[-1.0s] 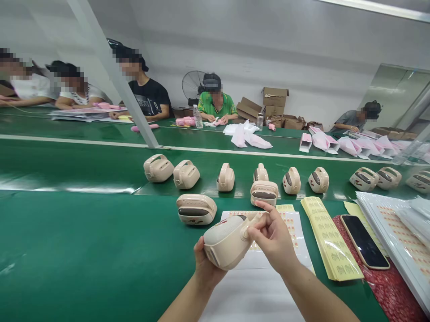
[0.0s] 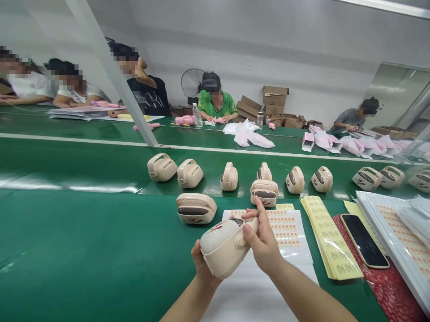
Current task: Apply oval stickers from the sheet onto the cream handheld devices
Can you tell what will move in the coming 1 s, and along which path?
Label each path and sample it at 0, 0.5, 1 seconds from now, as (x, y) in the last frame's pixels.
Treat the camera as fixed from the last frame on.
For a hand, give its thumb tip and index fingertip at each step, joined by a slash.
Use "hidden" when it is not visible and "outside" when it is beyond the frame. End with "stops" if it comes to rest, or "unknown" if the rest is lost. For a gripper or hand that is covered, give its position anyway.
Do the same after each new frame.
cream handheld device with handle: (225, 248) (215, 231) (241, 257)
left hand: (200, 238)/(217, 231) (193, 243)/(208, 215) (240, 283)/(242, 225)
right hand: (244, 224)/(252, 197) (243, 226)/(247, 204) (247, 236)/(249, 238)

